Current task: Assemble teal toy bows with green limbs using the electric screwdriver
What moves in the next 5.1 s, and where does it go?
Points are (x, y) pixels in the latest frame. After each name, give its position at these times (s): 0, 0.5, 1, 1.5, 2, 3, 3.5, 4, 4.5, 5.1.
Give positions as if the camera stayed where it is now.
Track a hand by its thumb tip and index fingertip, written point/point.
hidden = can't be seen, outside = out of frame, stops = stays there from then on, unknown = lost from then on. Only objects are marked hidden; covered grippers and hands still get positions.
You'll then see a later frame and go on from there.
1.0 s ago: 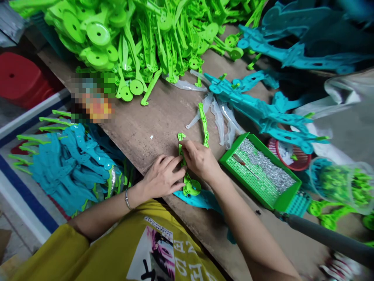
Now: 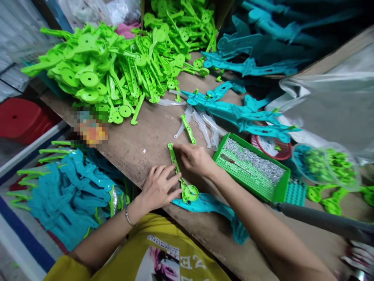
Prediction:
translucent curved insert: (182, 127) (176, 144) (169, 167) (164, 166) (170, 172) (173, 178) (172, 174) stops
green limb cover: (189, 131) (189, 131) (189, 131) (189, 131) (189, 131) (189, 131) (189, 131) (194, 135) (173, 167) (193, 165)
left hand: (180, 189)/(181, 175) (179, 189)/(182, 175) (173, 171)/(169, 160) (177, 175)/(172, 166) (182, 176)/(166, 153) (174, 160)/(173, 150) (175, 107)/(181, 105) (173, 121)/(176, 109) (179, 144)/(173, 141) (166, 145)/(170, 139)
right hand: (183, 153)/(173, 147) (191, 127)/(185, 125) (191, 208)/(180, 208) (209, 183)/(213, 166) (194, 185)/(190, 179) (184, 191)/(180, 180) (192, 187)/(187, 177) (195, 160)/(190, 152) (184, 190)/(180, 178) (201, 184)/(198, 174)

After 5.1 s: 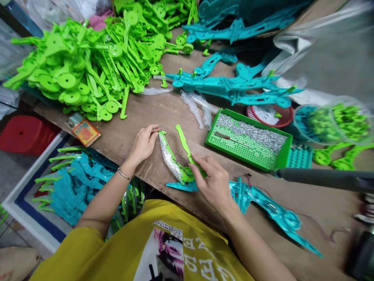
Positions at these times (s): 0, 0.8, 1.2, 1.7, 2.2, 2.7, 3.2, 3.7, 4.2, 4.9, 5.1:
translucent curved insert: (169, 159) (169, 159) (169, 159) (168, 162) (171, 164) (175, 150) (175, 148) (177, 148) (180, 153) (187, 154) (184, 153)
green limb cover: (186, 148) (171, 154) (171, 153) (171, 156) (175, 160) (184, 152) (185, 149) (187, 149) (190, 152) (195, 152) (194, 151)
grey electric screwdriver: (330, 179) (330, 179) (330, 179) (330, 179) (330, 179) (330, 179) (330, 179) (330, 179) (330, 179) (330, 179) outside
left hand: (156, 133)/(160, 127) (155, 132)/(159, 127) (159, 133)/(160, 126) (161, 134)/(162, 127) (168, 131)/(165, 133) (190, 157)/(184, 153) (197, 161)/(189, 158) (202, 164)/(190, 155) (200, 155)/(189, 153) (198, 147)/(188, 146) (200, 151)/(188, 145)
right hand: (193, 164)/(190, 155) (177, 165)/(173, 158) (175, 164)/(172, 158) (167, 151)/(168, 144) (165, 152)/(165, 150) (174, 142)/(174, 142) (197, 170)/(193, 167) (201, 173)/(198, 169) (205, 176)/(200, 173) (291, 180)/(358, 177) (312, 163)/(331, 150)

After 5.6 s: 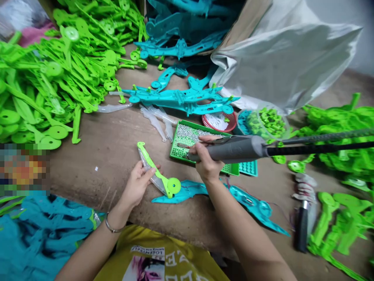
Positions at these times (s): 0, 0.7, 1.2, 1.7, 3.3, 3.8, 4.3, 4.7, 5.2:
grey electric screwdriver: (229, 149) (264, 195) (225, 221) (259, 177) hidden (227, 144) (216, 142) (229, 141) (157, 127)
left hand: (158, 168)/(152, 163) (162, 174)/(152, 166) (162, 174)/(152, 166) (163, 177)/(151, 166) (163, 178)/(151, 167) (163, 176)/(149, 163) (149, 155)/(144, 150) (147, 149)/(144, 147) (147, 148)/(145, 146)
right hand: (196, 143)/(201, 140) (197, 181)/(203, 173) (171, 200)/(175, 200) (194, 168)/(201, 161) unknown

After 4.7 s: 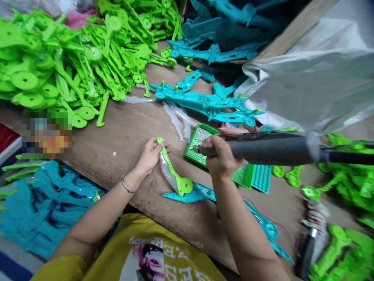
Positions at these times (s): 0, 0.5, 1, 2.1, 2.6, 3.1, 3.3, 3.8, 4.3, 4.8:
teal toy bow body: (209, 194) (209, 194) (209, 194) (239, 209) (234, 209) (230, 209) (237, 213) (211, 198) (212, 199) (214, 201)
translucent curved insert: (167, 172) (167, 173) (167, 174) (166, 166) hidden hidden hidden (161, 180) (162, 175) (160, 171)
green limb cover: (171, 167) (171, 168) (171, 168) (169, 160) (164, 166) (157, 175) (164, 181) (163, 176) (164, 170) (162, 168)
grey electric screwdriver: (266, 148) (191, 122) (182, 121) (331, 204) outside stops
green ribbed limb half: (330, 251) (330, 251) (330, 251) (330, 251) (330, 251) (355, 250) (364, 260) (302, 238) (266, 247) (245, 221)
left hand: (166, 143)/(162, 141) (168, 142)/(164, 140) (167, 143)/(164, 142) (197, 201)/(201, 182) unknown
right hand: (213, 136)/(221, 132) (166, 121)/(171, 118) (159, 123)/(163, 122) (248, 178)/(259, 167) (280, 210)/(289, 185) (356, 258)/(362, 255) (370, 262)/(368, 255) (305, 252)/(300, 240) (302, 270)/(280, 254) (271, 227)/(255, 223)

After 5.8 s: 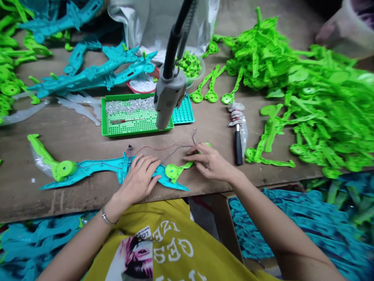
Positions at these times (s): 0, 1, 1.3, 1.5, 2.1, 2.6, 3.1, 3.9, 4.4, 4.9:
teal toy bow body: (123, 167) (120, 165) (108, 161) stops
translucent curved insert: (41, 162) (37, 159) (28, 146) stops
green limb cover: (49, 158) (45, 155) (36, 143) stops
green ribbed limb half: (185, 166) (191, 161) (182, 163) (170, 170) (170, 170) (170, 170) (169, 169) (167, 171) (168, 169) (175, 166)
thin red and black wire: (169, 147) (171, 149) (155, 140) (151, 144) (152, 148) (144, 151) (151, 153) stops
left hand: (159, 174)/(162, 162) (187, 191)/(184, 168) (175, 193)/(172, 170) (165, 164)/(162, 152) (174, 156)/(172, 154) (169, 156)/(167, 156) (171, 186)/(169, 174) (170, 187)/(173, 172) (170, 186)/(172, 171) (171, 179)/(175, 170)
right hand: (198, 158)/(186, 158) (198, 146)/(193, 143) (177, 150)/(177, 141) (171, 160)/(170, 156) (172, 164)/(171, 164) (171, 165)/(175, 161) (173, 164)/(172, 163) (171, 166)/(170, 163) (172, 166)/(169, 166) (173, 171)/(169, 166)

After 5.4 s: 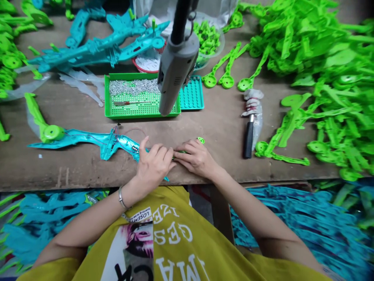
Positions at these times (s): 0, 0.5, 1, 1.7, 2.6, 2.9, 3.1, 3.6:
left hand: (174, 160)/(173, 149) (172, 158)/(176, 153) (172, 158)/(175, 152) (173, 160)/(180, 152) (174, 162)/(183, 153) (174, 161)/(183, 152) (174, 160)/(179, 155) (173, 161)/(183, 153)
right hand: (177, 158)/(171, 153) (184, 156)/(184, 154) (182, 154)/(184, 157) (189, 152)/(190, 152) (195, 149)/(192, 150) (195, 150)/(192, 153) (195, 151)/(192, 153) (193, 150)/(193, 149)

